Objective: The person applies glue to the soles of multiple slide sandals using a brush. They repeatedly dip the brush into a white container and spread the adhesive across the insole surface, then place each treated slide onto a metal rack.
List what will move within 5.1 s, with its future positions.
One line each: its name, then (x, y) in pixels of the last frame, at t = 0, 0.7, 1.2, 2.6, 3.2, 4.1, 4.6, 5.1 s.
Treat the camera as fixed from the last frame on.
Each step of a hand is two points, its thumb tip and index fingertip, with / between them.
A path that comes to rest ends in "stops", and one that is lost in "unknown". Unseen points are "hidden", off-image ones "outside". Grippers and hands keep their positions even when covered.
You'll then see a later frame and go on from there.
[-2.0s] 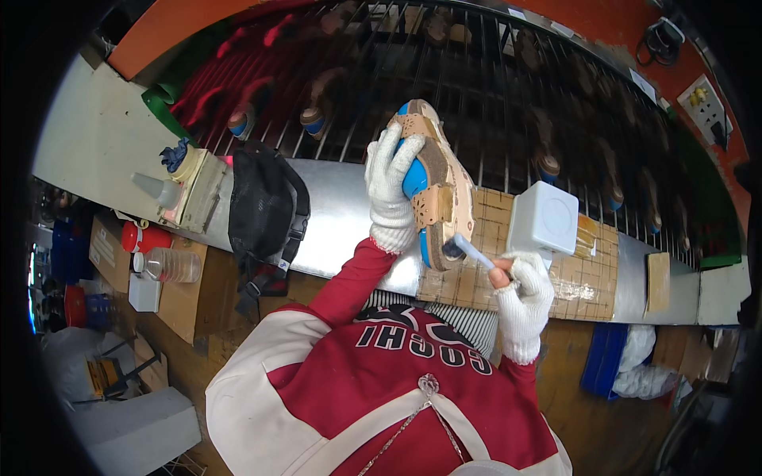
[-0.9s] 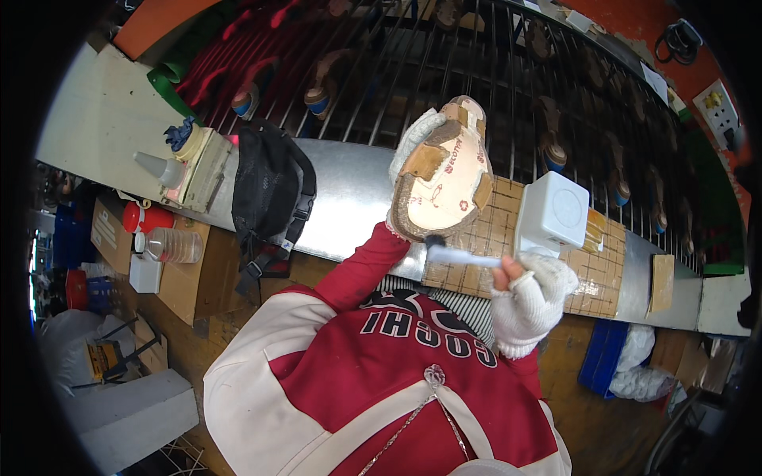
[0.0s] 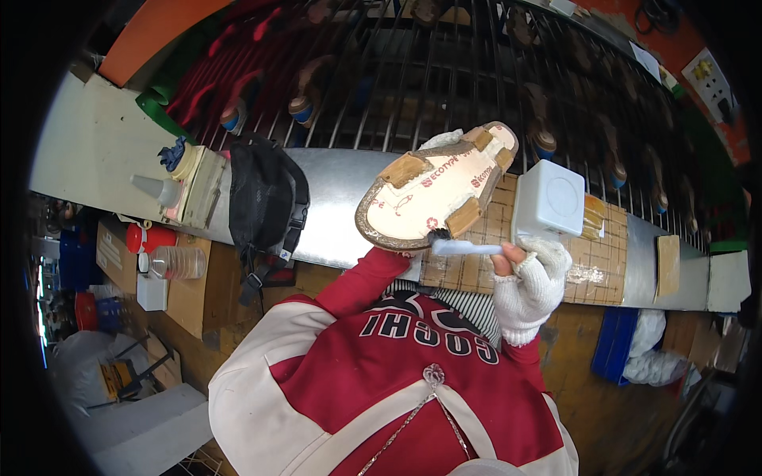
light blue glue brush: (467, 248) (442, 208) (524, 263) (503, 204) (488, 192) (494, 193) (479, 231) (484, 221)
tan slide sandal on blue last: (436, 190) (436, 180) (398, 162) (476, 217) (456, 211) (462, 210) (453, 195) (454, 194)
left hand: (413, 167)/(447, 144) (436, 190)/(432, 130) (406, 146)/(426, 125) (462, 198)/(477, 199) (442, 181)/(466, 190) (445, 157)/(469, 165) (434, 140)/(460, 147) (427, 135)/(464, 146)
right hand: (490, 258)/(502, 247) (474, 233)/(489, 222) (537, 284)/(548, 284) (519, 229)/(527, 221) (509, 213)/(518, 204) (512, 215)/(523, 205) (500, 247)/(510, 237) (504, 241)/(515, 227)

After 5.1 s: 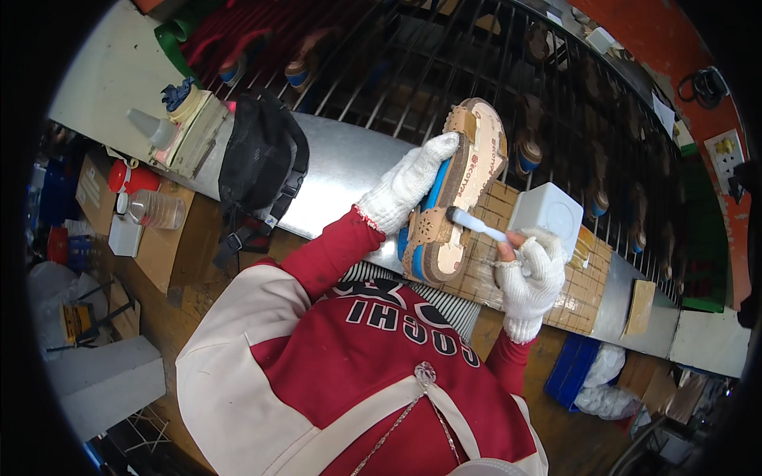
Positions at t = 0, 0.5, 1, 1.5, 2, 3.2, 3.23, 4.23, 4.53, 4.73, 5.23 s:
light blue glue brush: (479, 226) (482, 217) (482, 191) (447, 232) (442, 262) (428, 264) (422, 267) (499, 206) (552, 125) (523, 98) (542, 95)
tan slide sandal on blue last: (456, 193) (460, 194) (447, 184) (414, 166) (425, 173) (441, 193) (442, 192) (403, 87) (408, 78) (401, 70) (401, 70)
tan slide sandal on blue last: (527, 137) (527, 137) (527, 137) (527, 137) (527, 137) (527, 137) (527, 137) (527, 137) (527, 137) (527, 137) (518, 123)
left hand: (447, 130)/(474, 150) (451, 131)/(477, 145) (430, 117)/(459, 130) (392, 116)/(423, 124) (408, 105)/(443, 127) (423, 133)/(457, 148) (424, 133)/(457, 149) (382, 82)/(404, 92) (401, 104)/(401, 104) (407, 108)/(436, 115) (445, 114)/(469, 136)
right hand: (495, 249)/(508, 238) (504, 239)/(516, 233) (502, 220)/(509, 215) (468, 257)/(481, 253) (466, 270)/(478, 259) (458, 275)/(470, 271) (459, 271)/(470, 267) (508, 229)/(515, 225) (555, 151)/(548, 163) (520, 116)/(530, 128) (527, 114)/(537, 118)

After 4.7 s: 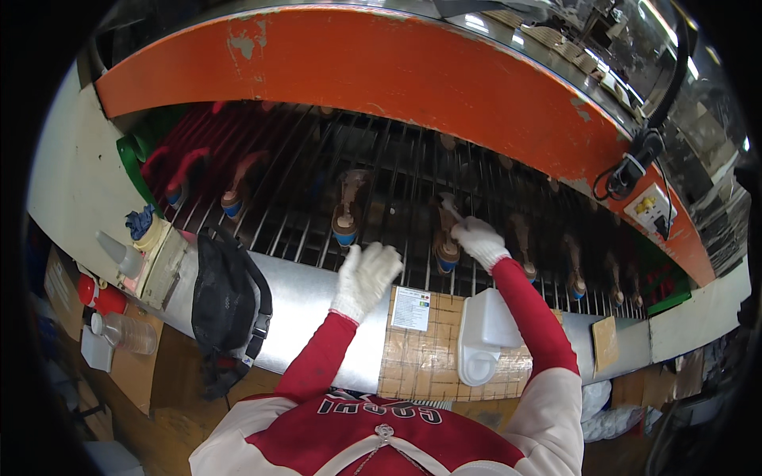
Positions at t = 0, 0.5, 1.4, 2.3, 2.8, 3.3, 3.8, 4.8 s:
light blue glue brush: (452, 209) (469, 200) (490, 376) (484, 371) (466, 322) (471, 310) (481, 329) (465, 328)
tan slide sandal on blue last: (446, 236) (450, 234) (394, 351) (407, 360) (426, 356) (424, 363) (424, 358) (424, 350)
left hand: (352, 244)/(378, 242) (386, 244)/(409, 254) (395, 375)/(397, 298) (392, 307)/(423, 300) (411, 330)/(412, 282) (421, 362)/(419, 310) unknown
right hand: (452, 228)/(462, 234) (458, 223)/(467, 222) (505, 391)/(509, 394) (497, 383)/(502, 384) (478, 345)/(486, 339) (490, 328)/(500, 319) (495, 339)/(506, 328) (479, 348)/(493, 343)

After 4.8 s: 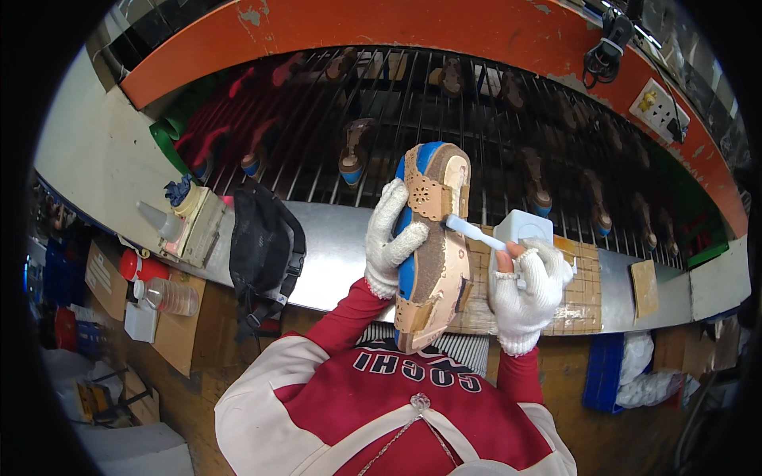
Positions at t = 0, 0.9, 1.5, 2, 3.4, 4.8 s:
light blue glue brush: (477, 234) (474, 284) (467, 285) (458, 251) (453, 294) (456, 297)
tan slide sandal on blue last: (431, 248) (442, 229) (424, 238) (417, 235) (430, 227) (427, 250)
left hand: (425, 235)/(419, 185) (437, 213)/(435, 195) (427, 227)/(415, 203) (421, 224)/(408, 200) (434, 216)/(414, 180) (407, 222)/(427, 201)
right hand: (495, 256)/(507, 249) (493, 292)/(507, 284) (479, 301)/(482, 295) (472, 276)/(482, 267) (473, 302)/(489, 292) (474, 305)/(489, 295)

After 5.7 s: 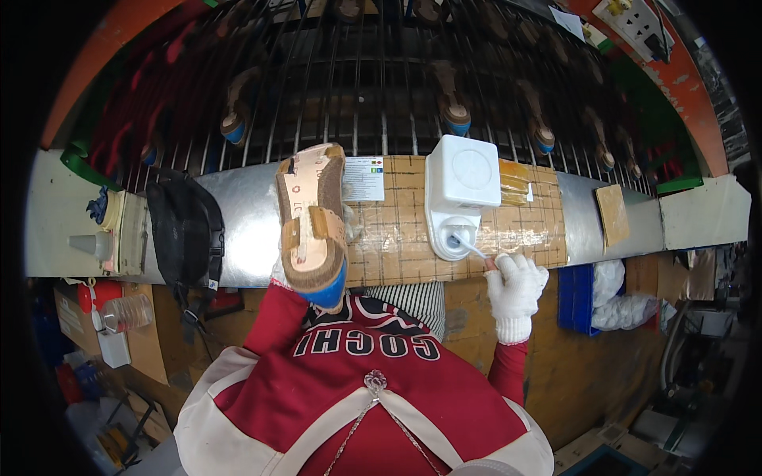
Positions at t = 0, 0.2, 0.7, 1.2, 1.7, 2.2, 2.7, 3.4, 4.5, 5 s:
light blue glue brush: (470, 248) (474, 252) (421, 212) (393, 174) (393, 191) (399, 180) (395, 197) (389, 234) (367, 246) (377, 255)
tan slide sandal on blue last: (313, 224) (319, 220) (377, 218) (350, 224) (351, 221) (361, 216) (355, 214) (349, 194) (302, 199) (323, 196)
left hand: (295, 202)/(335, 192) (293, 196)/(332, 188) (341, 184)/(383, 173) (336, 204)/(366, 196) (330, 183)/(368, 182) (332, 155)/(367, 154) (326, 156)/(362, 151) (313, 137)/(353, 133) (259, 160)/(301, 146) (274, 141)/(323, 133)
right hand: (489, 264)/(496, 266) (489, 265)/(495, 272) (445, 231)/(456, 223) (419, 197)/(429, 187) (418, 204)/(426, 193) (422, 204)/(432, 192) (420, 212)/(431, 201) (414, 245)/(423, 233) (396, 261)/(407, 253) (404, 266)/(413, 259)

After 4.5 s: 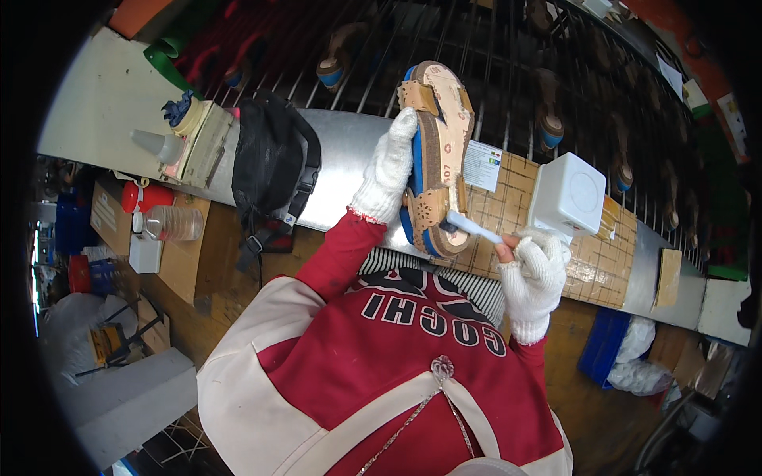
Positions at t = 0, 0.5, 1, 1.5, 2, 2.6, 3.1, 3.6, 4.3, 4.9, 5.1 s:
light blue glue brush: (474, 227) (483, 239) (456, 263) (472, 255) (504, 177) (505, 203) (559, 204) (580, 140) (591, 78) (562, 276) (555, 270)
tan slide sandal on blue last: (437, 161) (448, 165) (464, 169) (471, 183) (468, 185) (433, 130) (423, 66) (424, 58) stops
tan slide sandal on blue last: (548, 113) (548, 113) (548, 113) (548, 113) (548, 113) (548, 113) (548, 113) (538, 98) (549, 107) (440, 211) (429, 212)
left hand: (401, 108)/(432, 111) (411, 96)/(453, 106) (429, 99)/(468, 112) (438, 107)/(483, 122) (442, 128)/(484, 137) (413, 106)/(456, 123) (403, 74)/(420, 76) (490, 123)/(517, 137) (490, 116)/(515, 140) (433, 241)/(462, 176) (415, 251)/(440, 162)
right hand: (496, 250)/(510, 245) (502, 257)/(517, 253) (488, 266)/(500, 262) (491, 268)/(507, 268) (528, 209)/(541, 214) (516, 226)/(527, 220) (560, 225)/(564, 223) (522, 103)/(554, 96) (569, 86)/(577, 99) (564, 296)/(570, 297) (560, 297)/(566, 299)

